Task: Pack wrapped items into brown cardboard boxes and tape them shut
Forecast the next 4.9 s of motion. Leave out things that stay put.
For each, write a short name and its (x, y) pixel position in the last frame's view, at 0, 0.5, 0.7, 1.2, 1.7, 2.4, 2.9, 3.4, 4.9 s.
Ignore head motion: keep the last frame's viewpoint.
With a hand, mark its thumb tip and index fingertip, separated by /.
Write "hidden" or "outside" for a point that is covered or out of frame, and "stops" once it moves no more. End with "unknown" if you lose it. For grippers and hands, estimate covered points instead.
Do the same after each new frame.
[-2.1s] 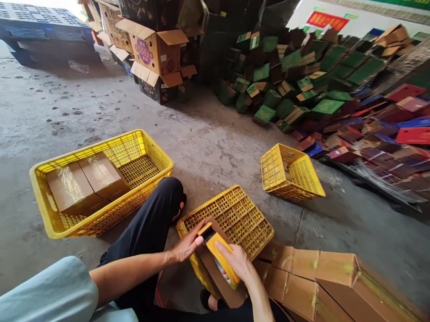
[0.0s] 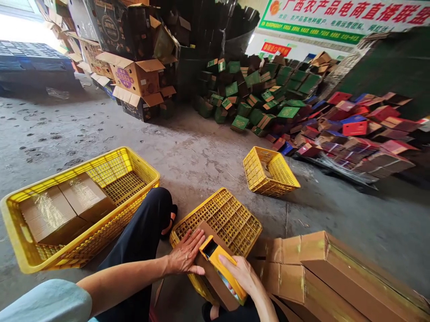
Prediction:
yellow tape dispenser: (224, 267) (225, 269) (226, 270) (225, 272) (229, 276) (228, 278) (232, 281) (227, 280) (221, 264)
brown cardboard box: (216, 270) (217, 268) (219, 269) (217, 270) (220, 271) (218, 272) (217, 272) (216, 271) (208, 256)
left hand: (204, 277)/(207, 236) (202, 275)/(206, 236) (203, 277)/(207, 238) (205, 281)/(210, 242) (204, 281)/(210, 240) (207, 286)/(214, 245) unknown
right hand: (220, 253)/(225, 266) (221, 255)/(227, 269) (223, 256)/(227, 271) (220, 257)/(223, 274) (224, 261)/(228, 279) (225, 263)/(226, 278) (228, 265)/(231, 283) (225, 262)/(226, 279) (232, 255)/(222, 263)

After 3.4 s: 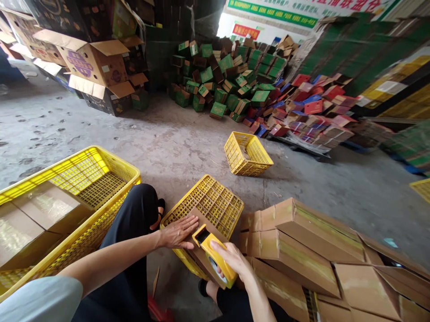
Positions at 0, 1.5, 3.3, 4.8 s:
yellow tape dispenser: (215, 254) (208, 242) hidden (220, 258)
brown cardboard box: (206, 249) (197, 238) stops
left hand: (192, 249)/(201, 223) (185, 205)/(184, 199) (189, 236)/(191, 211) (195, 260)/(200, 223)
right hand: (212, 239)/(214, 253) (217, 232)/(209, 241) unknown

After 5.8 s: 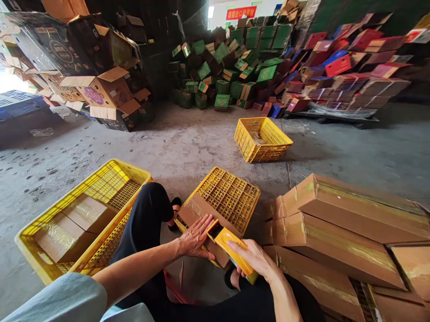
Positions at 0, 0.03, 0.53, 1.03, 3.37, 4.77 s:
yellow tape dispenser: (232, 250) (232, 249) (238, 254) (237, 253) (249, 267) hidden
right hand: (228, 241)/(232, 253) (229, 242)/(233, 253) (233, 246)/(236, 256) (233, 247)/(237, 258) (242, 253)/(249, 271) unknown

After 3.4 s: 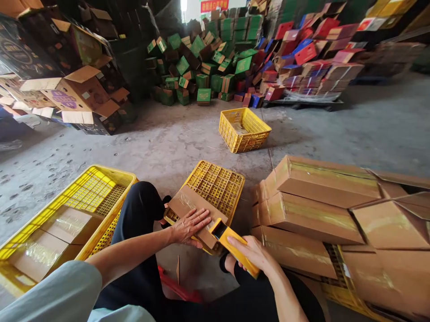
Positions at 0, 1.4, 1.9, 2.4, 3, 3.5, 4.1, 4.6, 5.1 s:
yellow tape dispenser: (234, 246) hidden (235, 248) (239, 252) (240, 255) (237, 252) (236, 249) (234, 253) (214, 239)
brown cardboard box: (198, 217) (194, 212) (193, 212) (194, 211) (195, 212) (193, 211) (197, 211) (200, 221) (203, 231)
left hand: (202, 249)/(211, 219) (206, 246)/(212, 215) (209, 258)/(218, 223) (208, 257)/(218, 224) (209, 258)/(219, 226) (211, 256)/(219, 224) (182, 189)/(179, 192) (180, 191)/(184, 194) (185, 196)/(192, 199)

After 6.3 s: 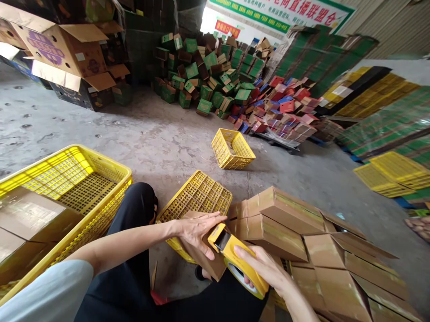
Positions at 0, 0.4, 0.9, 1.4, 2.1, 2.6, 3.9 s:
yellow tape dispenser: (238, 258) (235, 255) (234, 253) (232, 250) (235, 254) (236, 254) (238, 259)
brown cardboard box: (204, 243) (203, 244) (202, 242) (203, 241) (209, 240) (204, 232) (205, 232)
left hand: (211, 266)/(226, 217) (207, 258)/(222, 215) (207, 256)/(220, 213) (187, 262)/(206, 236) (187, 253)/(201, 236) (184, 253)/(203, 228) (195, 263)/(213, 233)
right hand: (233, 246)/(235, 259) (231, 243)/(233, 257) (230, 244)/(235, 256) (225, 240)/(235, 253) (231, 245)/(235, 259) (231, 243)/(236, 257) (233, 248)/(236, 261)

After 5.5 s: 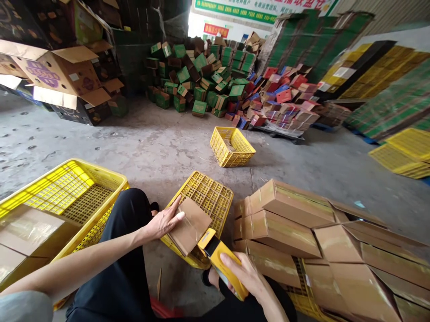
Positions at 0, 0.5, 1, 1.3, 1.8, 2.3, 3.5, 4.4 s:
yellow tape dispenser: (223, 262) (208, 242) (190, 223) (189, 220) (192, 221) (195, 223) hidden (204, 229)
brown cardboard box: (189, 225) (189, 229) (189, 232) (188, 234) (191, 234) (194, 233) stops
right hand: (221, 250)/(221, 264) (204, 236)/(210, 246) (185, 214)/(189, 226) (182, 208)/(186, 219) (184, 211)/(189, 222) (188, 214)/(194, 225) unknown

